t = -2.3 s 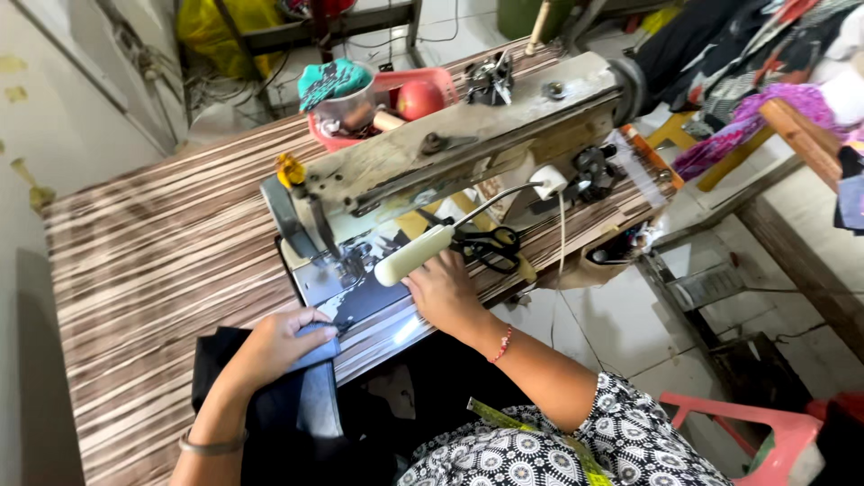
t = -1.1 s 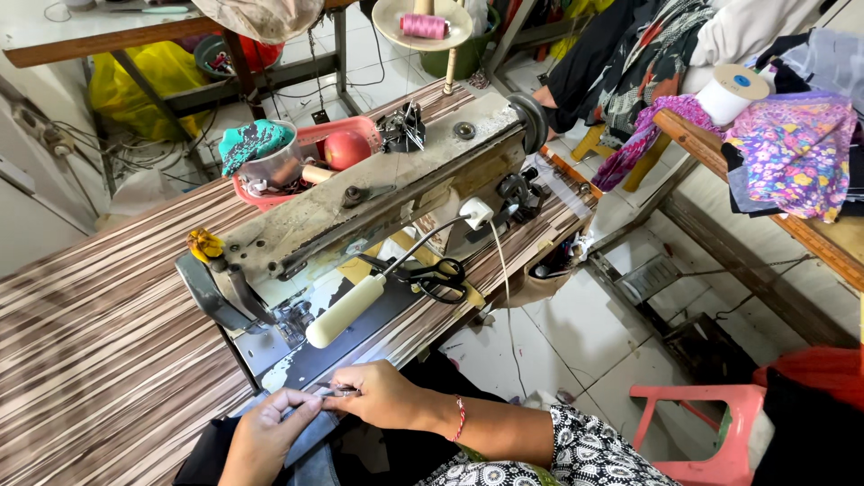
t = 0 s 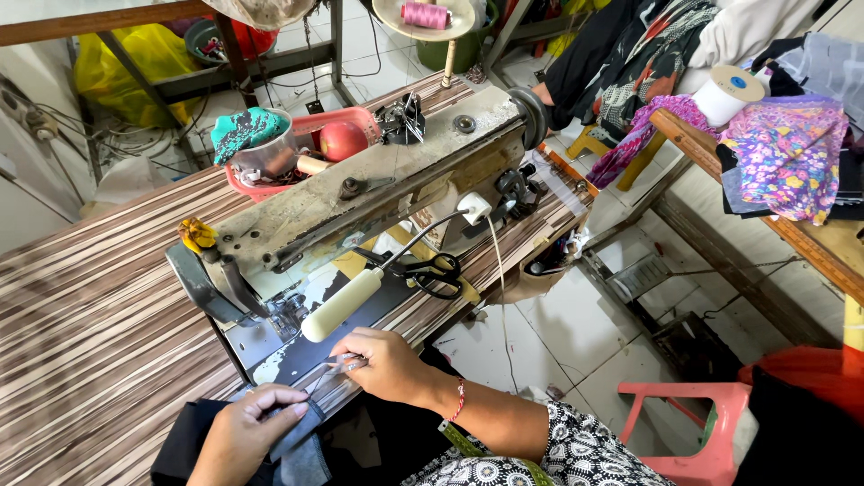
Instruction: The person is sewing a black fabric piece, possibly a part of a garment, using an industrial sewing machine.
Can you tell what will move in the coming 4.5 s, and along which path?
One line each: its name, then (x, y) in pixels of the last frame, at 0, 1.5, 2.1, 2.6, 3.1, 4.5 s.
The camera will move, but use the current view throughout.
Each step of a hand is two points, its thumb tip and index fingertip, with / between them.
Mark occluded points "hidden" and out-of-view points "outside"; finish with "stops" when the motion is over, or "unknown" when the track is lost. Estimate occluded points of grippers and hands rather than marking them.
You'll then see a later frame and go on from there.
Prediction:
black fabric piece with grey interfacing: (277, 452) (263, 483) outside outside (275, 483) outside
small metal thread snips: (346, 362) (325, 380) (324, 372) (339, 370) (329, 396) (315, 380)
left hand: (303, 408)/(306, 402) (300, 402)/(292, 354) (307, 400)/(298, 352) (301, 386)/(292, 347) (283, 376)/(276, 344) (261, 386)/(244, 350)
right hand: (350, 357)/(336, 360) (334, 378)/(320, 383) (326, 367)/(319, 379) (325, 379)/(327, 376) (304, 407)/(316, 389) (301, 385)/(312, 390)

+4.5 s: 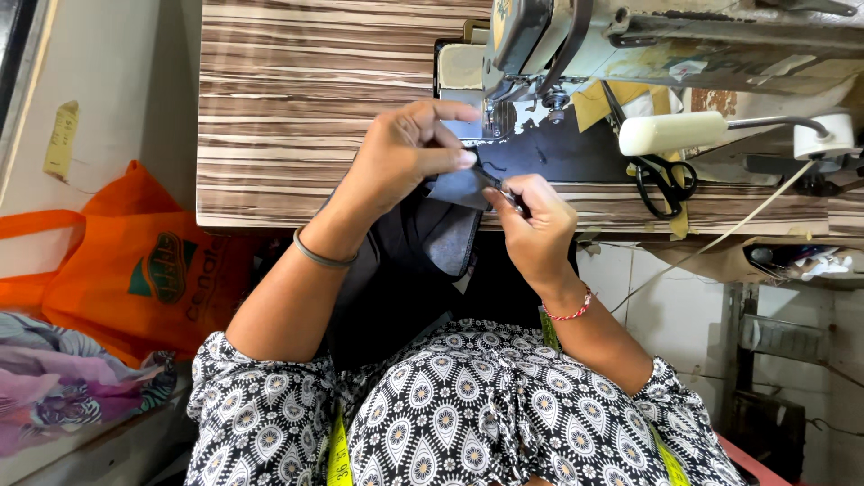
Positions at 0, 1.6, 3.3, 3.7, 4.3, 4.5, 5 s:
black fabric piece with grey interfacing: (419, 243) (412, 227) (382, 197) (346, 227) (410, 228) (411, 240) (418, 233)
small metal thread snips: (505, 193) (504, 223) (492, 229) (476, 220) (551, 189) (518, 198) (544, 144)
left hand: (471, 162)/(476, 117) (345, 180)/(373, 189) unknown
right hand: (490, 188)/(497, 200) (484, 235)/(487, 231) (478, 222)/(478, 225) (473, 217)/(464, 212) (529, 183)/(535, 164) (502, 188)/(499, 162) (527, 141)/(513, 141)

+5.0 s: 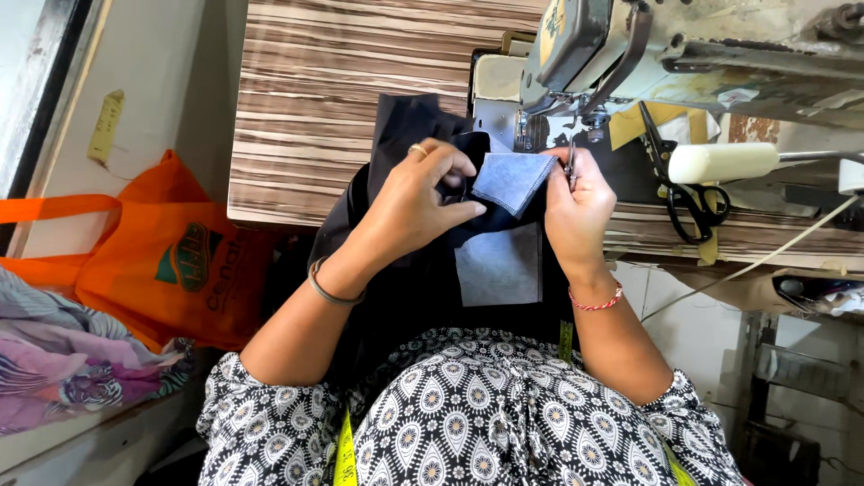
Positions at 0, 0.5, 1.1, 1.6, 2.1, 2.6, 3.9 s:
black fabric piece with grey interfacing: (439, 243) (443, 252) (440, 259) (441, 259) (441, 264) (443, 267) (445, 270)
small metal thread snips: (571, 162) (567, 172) (515, 201) (514, 202) (521, 216) (504, 218) (503, 223)
left hand: (472, 211)/(469, 174) (499, 224)/(522, 166) (523, 250)/(537, 161) (526, 255)/(542, 161) (519, 242)/(539, 146) (509, 241)/(548, 156) (499, 253)/(544, 167)
right hand: (553, 158)/(540, 157) (550, 166)/(562, 137) (509, 214)/(527, 192) (510, 213)/(525, 193) (524, 221)/(517, 231) (504, 217)/(502, 238) (510, 223)/(509, 237)

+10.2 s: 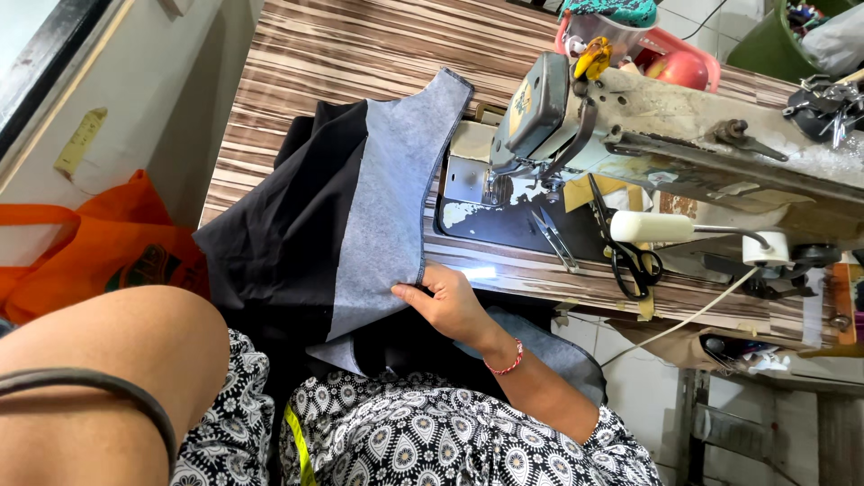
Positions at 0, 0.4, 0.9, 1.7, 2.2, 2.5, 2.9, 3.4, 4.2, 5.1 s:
black fabric piece with grey interfacing: (337, 232) (335, 234) (347, 234) (390, 291) (380, 305) (388, 306) (386, 311) (417, 314) (429, 317) (424, 321)
right hand: (402, 290)/(400, 281) (399, 291)/(398, 282) (399, 297)/(406, 298) (475, 332)/(484, 327) (429, 250)/(432, 247) (446, 265)/(442, 257) (440, 291)/(444, 284) (500, 315)/(497, 289) (501, 320)/(496, 283) (495, 283)/(493, 265)

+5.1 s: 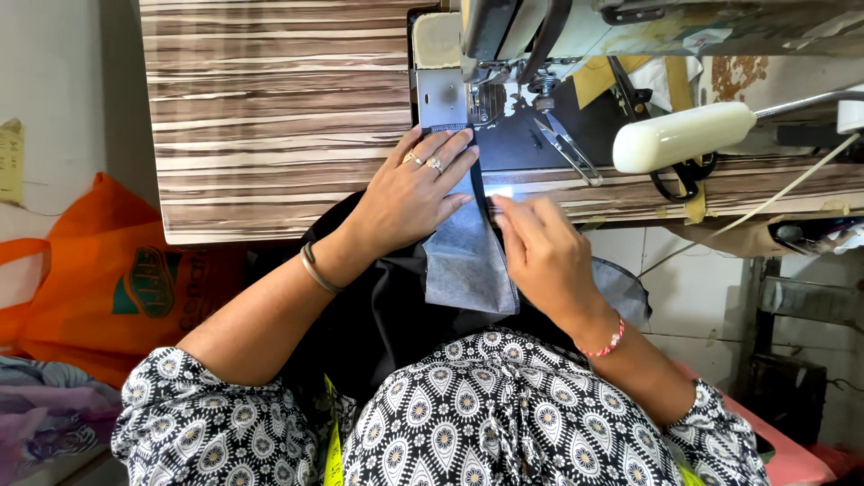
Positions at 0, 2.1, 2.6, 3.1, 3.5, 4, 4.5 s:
black fabric piece with grey interfacing: (425, 277) (419, 256) (424, 261) (421, 260) (416, 257) (379, 245) (379, 245)
left hand: (473, 196)/(478, 149) (468, 170)/(477, 123) (468, 170)/(477, 125) (466, 170)/(475, 125) (481, 182)/(467, 143) (483, 114)/(482, 85) (500, 81)/(483, 74)

